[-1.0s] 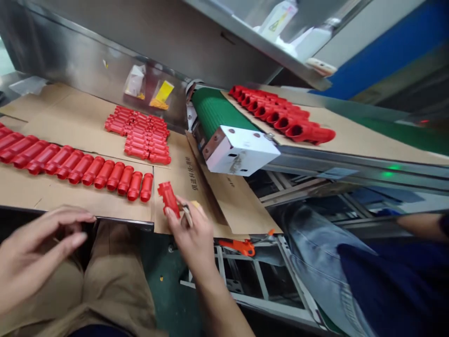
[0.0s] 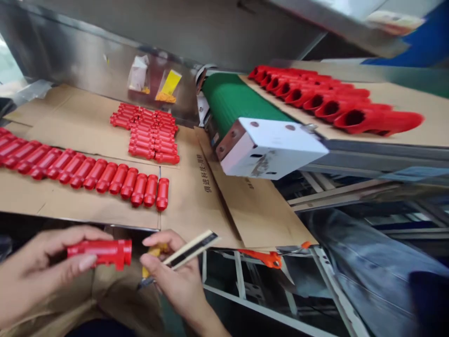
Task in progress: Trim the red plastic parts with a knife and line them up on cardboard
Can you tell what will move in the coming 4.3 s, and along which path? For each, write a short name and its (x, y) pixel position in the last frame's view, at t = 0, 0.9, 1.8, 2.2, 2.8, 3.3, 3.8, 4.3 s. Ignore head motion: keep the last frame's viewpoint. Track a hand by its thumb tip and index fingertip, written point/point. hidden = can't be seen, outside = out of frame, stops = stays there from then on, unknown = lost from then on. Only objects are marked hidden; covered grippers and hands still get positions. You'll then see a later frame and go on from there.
cream utility knife: (180, 256) (146, 279) outside outside outside outside outside outside
red plastic tube part: hidden (94, 277) (79, 275) (74, 282) (73, 282) (71, 284) (74, 282) (76, 286)
right hand: (148, 252)/(143, 250) (115, 274)/(119, 293) (91, 311)/(92, 295) (92, 336)/(77, 326) outside/(73, 333) outside/(76, 333) outside/(80, 327) (94, 308)/(86, 297)

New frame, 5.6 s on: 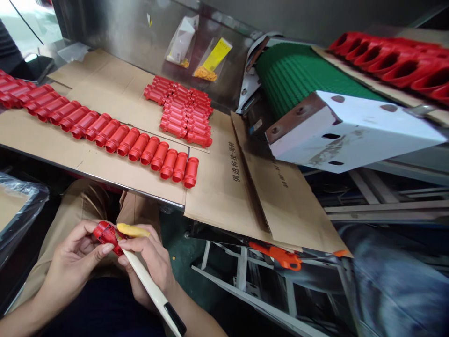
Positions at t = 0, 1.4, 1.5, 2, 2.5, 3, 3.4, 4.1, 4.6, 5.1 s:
cream utility knife: (152, 288) (157, 284) (158, 284) (161, 282) (169, 261) (174, 265) (166, 283) (164, 297) (172, 267) (161, 279)
red plastic tube part: (109, 237) (96, 233) (95, 233) (95, 234) (103, 235) (103, 234) (103, 236) (106, 240) (108, 238) (113, 243)
left hand: (115, 241)/(106, 236) (107, 233)/(105, 225) (105, 234)/(104, 224) (103, 234)/(102, 224) (109, 233)/(99, 211) (106, 232)/(100, 211) (101, 229)/(100, 213) (106, 226)/(109, 219) (106, 229)/(107, 215) (112, 238)/(109, 221)
right hand: (124, 256)/(118, 247) (124, 258)/(117, 246) (125, 256)/(118, 246) (126, 257)/(122, 248) (129, 248)/(126, 241) (134, 278)/(129, 271) (129, 264)/(122, 252) (127, 262)/(118, 258) (138, 256)/(133, 247) (129, 255)/(121, 244)

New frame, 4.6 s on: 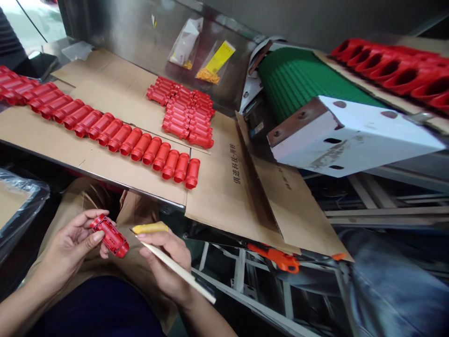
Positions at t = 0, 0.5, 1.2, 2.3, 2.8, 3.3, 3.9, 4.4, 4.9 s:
cream utility knife: (174, 267) (163, 278) (153, 281) (168, 254) (179, 262) (165, 242) (234, 208) (242, 204) (200, 235)
red plastic tube part: (110, 236) (115, 242) (109, 239) (116, 249) (111, 246) (112, 250) (213, 190) (203, 178) (203, 178)
red plastic tube part: hidden hidden hidden hidden hidden hidden hidden (165, 93) (139, 219)
left hand: (108, 228)/(109, 213) (114, 236)/(111, 219) (113, 242)/(109, 225) (115, 244)/(114, 224) (113, 239)/(111, 221) (109, 243)/(110, 222) (161, 143)/(160, 124) (167, 93)/(160, 100) (127, 210)/(130, 193)
right hand: (140, 255)/(135, 246) (131, 254)/(124, 243) (121, 252)/(117, 241) (130, 240)/(125, 237) (140, 241)/(133, 240) (130, 230)/(129, 247) (208, 199)/(209, 200) (237, 198)/(226, 193) (163, 228)/(162, 222)

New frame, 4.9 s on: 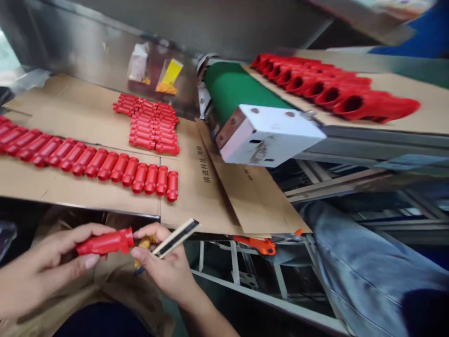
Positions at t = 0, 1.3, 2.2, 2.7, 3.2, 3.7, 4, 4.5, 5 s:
cream utility knife: (168, 244) (142, 274) (137, 307) (141, 300) (136, 314) (117, 332) (123, 328) (127, 323) (114, 336)
red plastic tube part: (106, 243) (84, 259) (86, 261) (89, 261) (87, 264) (82, 261) (69, 261) (68, 261) (75, 271)
left hand: (90, 238)/(97, 217) (80, 260)/(69, 248) (95, 263)/(75, 244) (90, 259)/(79, 249) (77, 247)/(77, 249) (80, 250)/(79, 230) (65, 251)/(70, 234) (64, 251)/(69, 235) (81, 251)/(96, 240)
right hand: (130, 248)/(134, 239) (105, 267)/(106, 271) (104, 279)/(99, 280) (105, 276)/(101, 278) (102, 280)/(96, 278) (88, 286)/(91, 284) (98, 305)/(86, 290) (92, 305)/(79, 295) (73, 330)/(59, 318)

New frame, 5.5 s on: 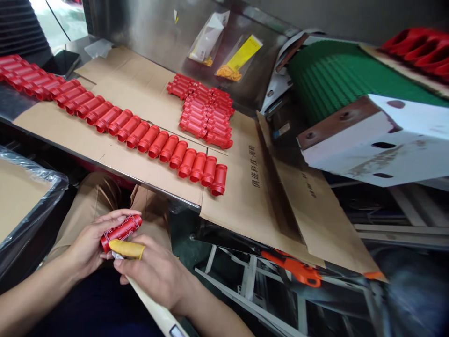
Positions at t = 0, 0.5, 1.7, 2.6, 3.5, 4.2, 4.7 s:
cream utility knife: (153, 304) (175, 284) (173, 293) (180, 256) (163, 283) (165, 282) (205, 241)
red plastic tube part: (121, 231) (115, 221) (111, 226) (115, 227) (118, 232) (117, 231) (114, 241)
left hand: (129, 216)/(136, 213) (116, 218)/(109, 211) (113, 225)/(104, 219) (117, 227)/(109, 215) (121, 234)/(115, 228) (120, 232)/(114, 229) (120, 222)/(123, 212)
right hand: (119, 270)/(110, 257) (145, 252)/(141, 240) (142, 259)/(138, 247) (145, 241)/(142, 236) (133, 249)/(127, 237) (134, 252)/(129, 236) (167, 223)/(159, 225)

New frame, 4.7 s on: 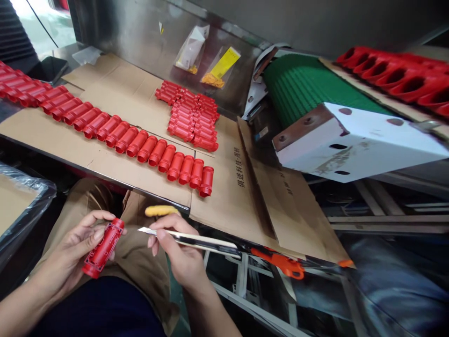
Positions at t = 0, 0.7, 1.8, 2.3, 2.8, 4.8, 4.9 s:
cream utility knife: (191, 242) (162, 286) (169, 280) (155, 294) (152, 296) (296, 261) (240, 237)
red plastic tube part: (103, 248) (96, 233) (97, 239) (95, 243) (97, 236) (216, 186) (216, 186)
left hand: (109, 228)/(112, 217) (110, 237)/(105, 220) (114, 241)/(105, 226) (111, 245)/(104, 230) (110, 241)/(106, 228) unknown
right hand: (155, 226)/(147, 229) (129, 258)/(122, 245) (132, 259)/(128, 249) (129, 258)/(124, 244) (133, 255)/(126, 242) (278, 235)/(230, 241) (231, 219)/(195, 223)

